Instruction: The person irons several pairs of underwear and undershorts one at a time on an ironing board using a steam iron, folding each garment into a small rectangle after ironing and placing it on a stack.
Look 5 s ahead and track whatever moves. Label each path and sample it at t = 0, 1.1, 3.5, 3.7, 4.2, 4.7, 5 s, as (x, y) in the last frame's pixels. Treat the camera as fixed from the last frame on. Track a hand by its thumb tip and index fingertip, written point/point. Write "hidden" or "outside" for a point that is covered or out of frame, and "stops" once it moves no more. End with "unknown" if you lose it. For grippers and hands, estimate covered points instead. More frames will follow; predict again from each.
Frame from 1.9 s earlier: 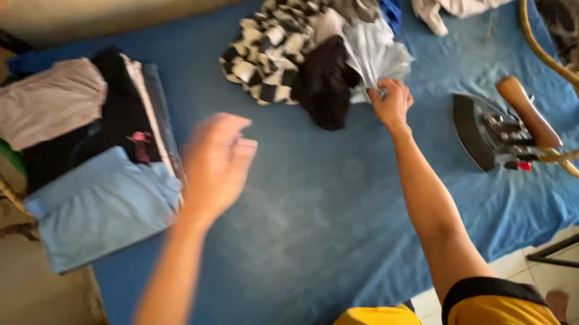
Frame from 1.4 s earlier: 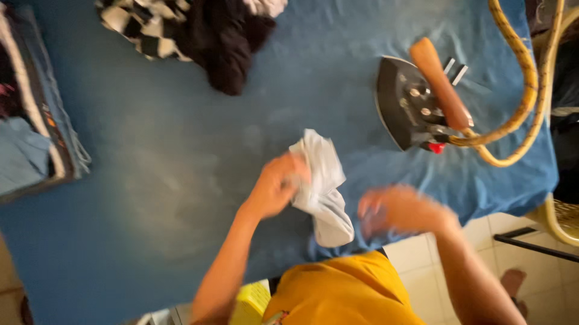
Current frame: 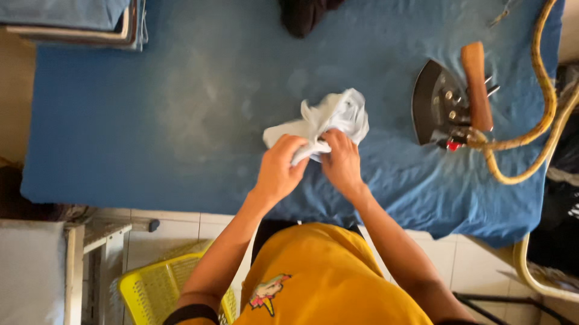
pale blue boxer briefs: (326, 124) (308, 173) (352, 7) (335, 62) (324, 144) (318, 137) (310, 138)
steam iron with wooden handle: (450, 102) (450, 102) (450, 102) (450, 102) (450, 102) (404, 148) (365, 114)
left hand: (298, 156)/(296, 142) (248, 146)/(219, 142) (240, 26)/outside (245, 98)/(250, 97) (246, 192)/(259, 183) (315, 187)/(289, 160) (317, 190)/(281, 161)
right hand: (328, 153)/(334, 133) (381, 189)/(376, 159) (463, 48)/(465, 38) (408, 121)/(397, 119) (427, 148)/(438, 140) (411, 157)/(420, 149) (376, 115)/(385, 122)

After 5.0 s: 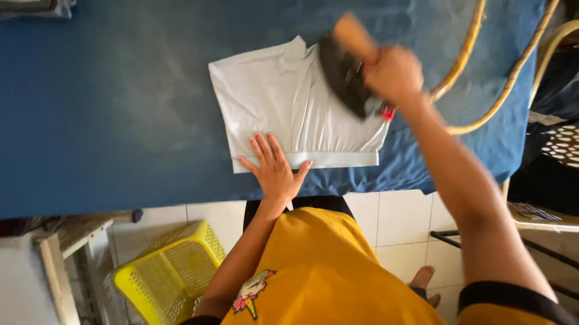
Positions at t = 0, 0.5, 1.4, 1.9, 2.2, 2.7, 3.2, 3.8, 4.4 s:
pale blue boxer briefs: (297, 107) (289, 83) (296, 106) (299, 108) (278, 108) (267, 103) (324, 119) (329, 102) (325, 96)
steam iron with wooden handle: (355, 74) (299, 114) (373, 96) (448, 47) stops
left hand: (310, 163)/(269, 136) (283, 172)/(253, 154) (293, 155)/(271, 127) (371, 155)/(375, 152) (273, 167)/(272, 164) (251, 161)/(254, 153) (316, 80)/(308, 57) (308, 134)/(305, 125) (308, 110)/(284, 77)
right hand: (368, 74)/(378, 81) (312, 105)/(323, 100) (390, 99)/(399, 99) (390, 76)/(386, 76) (258, 56)/(254, 51) (308, 161)/(305, 149) (402, 71)/(404, 70) (377, 124)/(376, 116) (410, 70)/(437, 44)

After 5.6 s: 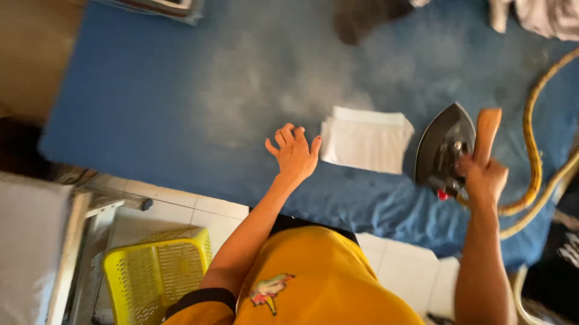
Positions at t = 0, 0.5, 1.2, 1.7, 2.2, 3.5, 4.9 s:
pale blue boxer briefs: (366, 141) (339, 134) outside outside outside hidden hidden
steam iron with wooden handle: (452, 152) (478, 149) stops
gray Munafie boxer briefs: hidden hidden hidden hidden outside (405, 110) (299, 125)
left hand: (314, 139)/(299, 130) (299, 113)/(293, 114) outside outside (354, 93)/(362, 95) (378, 146)/(370, 141) (241, 153)/(233, 146)
right hand: (463, 156)/(464, 156) (370, 125)/(388, 116) outside outside outside (396, 150)/(395, 142) (356, 122)/(357, 117)

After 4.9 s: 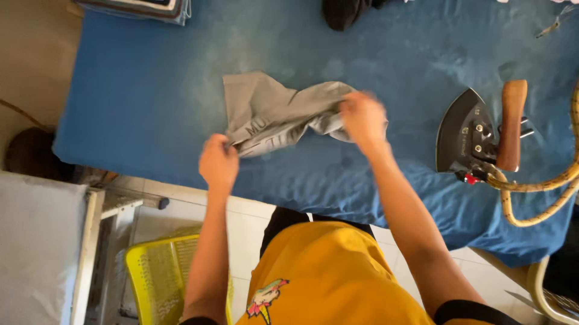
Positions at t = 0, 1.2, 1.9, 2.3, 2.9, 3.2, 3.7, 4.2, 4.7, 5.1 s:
gray Munafie boxer briefs: (289, 113) (348, 170) (373, 119) (372, 188) (390, 31) (374, 49) (335, 131) (429, 93) (345, 103) (359, 145)
left hand: (233, 143)/(224, 137) (262, 164)/(259, 142) (260, 91)/(233, 78) (224, 211)/(206, 185) outside (273, 71)/(275, 62) (268, 173)/(268, 171) (413, 185)/(398, 189) (280, 121)/(286, 111) (289, 81)/(284, 67)
right hand: (348, 106)/(349, 101) (446, 197)/(442, 171) (512, 178)/(508, 172) outside (537, 40)/(567, 34) (479, 122)/(483, 116) (432, 177)/(430, 183) (330, 29)/(326, 13) (386, 172)/(379, 160) (478, 133)/(491, 122)

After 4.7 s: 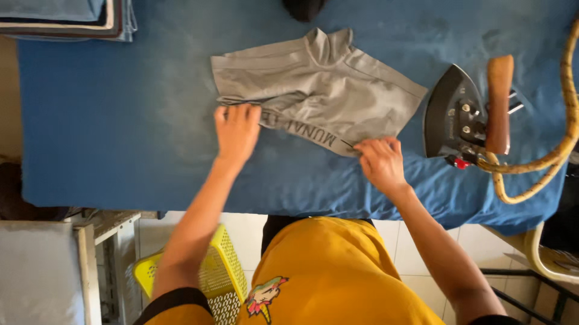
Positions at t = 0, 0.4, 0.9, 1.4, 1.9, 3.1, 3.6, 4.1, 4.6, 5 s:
steam iron with wooden handle: (466, 113) (466, 113) (466, 113) (463, 112) (344, 133) (315, 156) (480, 81) stops
gray Munafie boxer briefs: (317, 93) (335, 141) (323, 66) (304, 120) (294, 116) (275, 120) (339, 114) (358, 122) (307, 113) (369, 182)
left hand: (251, 126)/(255, 115) (245, 93)/(237, 80) (230, 113)/(229, 112) (217, 137)/(212, 127) (211, 79)/(205, 79) (190, 152)/(182, 142) unknown
right hand: (368, 159)/(359, 148) (453, 113)/(464, 100) (414, 133)/(410, 125) (484, 100)/(504, 101) (365, 126)/(370, 127) (329, 159)/(335, 156) (346, 183)/(351, 158) (358, 179)/(350, 169) (376, 172)/(374, 161) (408, 234)/(402, 226)

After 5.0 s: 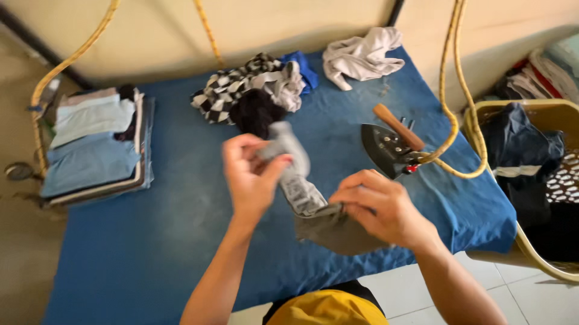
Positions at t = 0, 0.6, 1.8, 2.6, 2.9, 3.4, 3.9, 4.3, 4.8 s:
steam iron with wooden handle: (391, 146) (391, 146) (391, 146) (391, 146) (391, 146) (391, 146) (351, 152) (273, 196) (372, 178)
gray Munafie boxer briefs: (317, 203) (312, 221) (311, 137) (299, 187) (297, 179) (303, 204) (301, 207) (301, 222) (296, 209)
left hand: (286, 158)/(251, 145) (313, 194)/(307, 188) (274, 175)/(282, 177) (323, 243)/(322, 239) (274, 232)/(280, 224) (284, 199)/(263, 184) (296, 265)/(284, 264) (259, 271)/(249, 270) (286, 273)/(294, 262)
right hand: (336, 207)/(329, 203) (329, 188)/(336, 187) (352, 181)/(345, 174) (337, 163)/(340, 157) (327, 229)/(317, 225) (327, 194)/(320, 177) (350, 150)/(358, 149) (281, 203)/(293, 199) (373, 176)/(383, 172)

